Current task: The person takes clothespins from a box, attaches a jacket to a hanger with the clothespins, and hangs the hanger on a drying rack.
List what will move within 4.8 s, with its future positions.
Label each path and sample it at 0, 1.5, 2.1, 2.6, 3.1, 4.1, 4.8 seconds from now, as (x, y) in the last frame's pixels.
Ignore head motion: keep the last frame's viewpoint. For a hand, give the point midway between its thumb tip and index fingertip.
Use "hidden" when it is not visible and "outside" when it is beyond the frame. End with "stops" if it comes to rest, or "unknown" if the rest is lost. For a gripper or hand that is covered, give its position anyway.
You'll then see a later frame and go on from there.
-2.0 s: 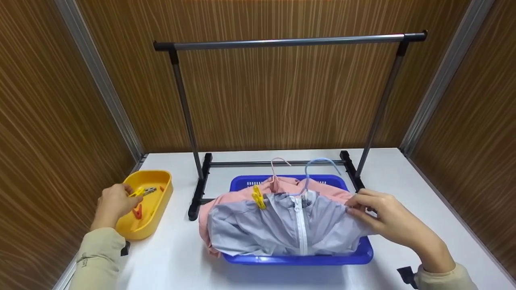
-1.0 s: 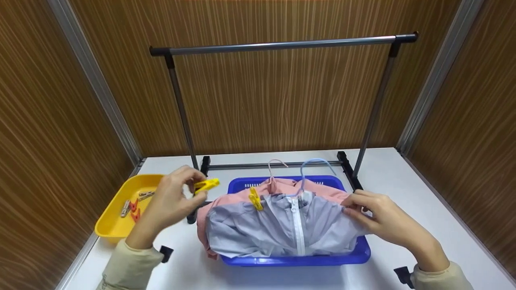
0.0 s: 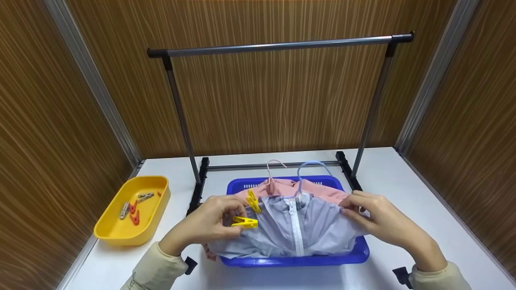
yellow clothespin: (245, 222) (259, 210) (281, 213) (298, 209) (310, 210) (327, 205) (330, 203)
gray and white zip jacket: (286, 228) (292, 227) (295, 228) (296, 229) (296, 231) stops
light blue hanger: (300, 185) (293, 184) (291, 184) (291, 179) (289, 174) stops
left hand: (246, 223) (262, 212) (287, 215) (300, 203) (311, 206) (328, 205) (332, 201)
right hand: (345, 211) (360, 218) stops

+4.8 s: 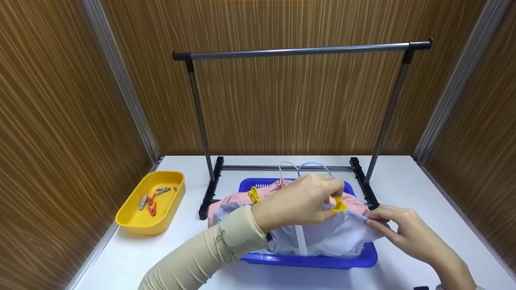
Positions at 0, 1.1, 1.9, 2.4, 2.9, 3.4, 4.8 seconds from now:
yellow clothespin: (339, 205) (340, 203) hidden hidden (351, 208) (349, 205) (347, 201)
gray and white zip jacket: (302, 235) (305, 236) (311, 242) (310, 242) (310, 241) (311, 242) (298, 227)
light blue hanger: (299, 173) (297, 172) (297, 191) (298, 187) stops
left hand: (340, 203) (338, 194) (347, 202) (348, 202) (355, 201) (353, 201) (246, 193)

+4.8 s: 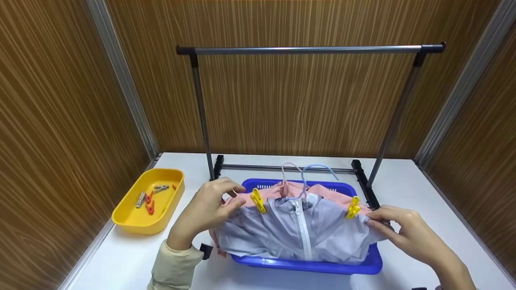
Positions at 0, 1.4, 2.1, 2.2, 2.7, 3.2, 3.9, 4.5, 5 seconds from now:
yellow clothespin: (353, 208) (353, 208) (347, 198) (348, 198) (347, 196) (347, 194) (341, 181) (337, 165) (324, 139)
gray and white zip jacket: (302, 231) (300, 229) (299, 227) (299, 227) (298, 226) (298, 224) (297, 218) (295, 211) (291, 203)
light blue hanger: (305, 188) (304, 184) (301, 177) (300, 176) (300, 173) (301, 169) (294, 158) (288, 145) (273, 125)
yellow clothespin: (258, 201) (258, 201) (257, 196) (257, 195) (256, 193) (256, 188) (250, 179) (244, 169) (231, 153)
left hand: (250, 195) (252, 210) (252, 209) (252, 208) (252, 205) (251, 199) (246, 191) (240, 180) (230, 166)
right hand: (370, 223) (366, 217) (363, 214) (363, 213) (362, 211) (361, 211) (364, 202) stops

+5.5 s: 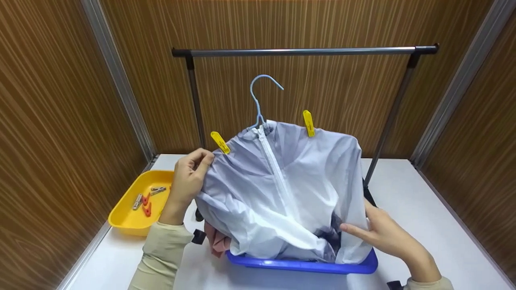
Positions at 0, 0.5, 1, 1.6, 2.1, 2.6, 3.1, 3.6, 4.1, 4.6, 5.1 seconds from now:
yellow clothespin: (309, 123) (308, 123) (307, 123) (308, 123) (310, 126) (313, 131) (313, 135) (310, 138) (304, 133) stops
gray and white zip jacket: (283, 196) (283, 202) (283, 205) (281, 211) (281, 218) (281, 225) (281, 231) (276, 235) (270, 229) (269, 226) (268, 224)
light blue hanger: (259, 112) (258, 112) (259, 113) (259, 114) (261, 119) (263, 123) (263, 129) (258, 128) (256, 122) (256, 119) (257, 117)
yellow clothespin: (220, 143) (219, 142) (219, 142) (220, 144) (222, 147) (223, 150) (223, 154) (219, 152) (219, 147) stops
right hand: (348, 208) (347, 224) (352, 230) (353, 240) (354, 248) (355, 262) (356, 272) (348, 281) outside (335, 289) (342, 284)

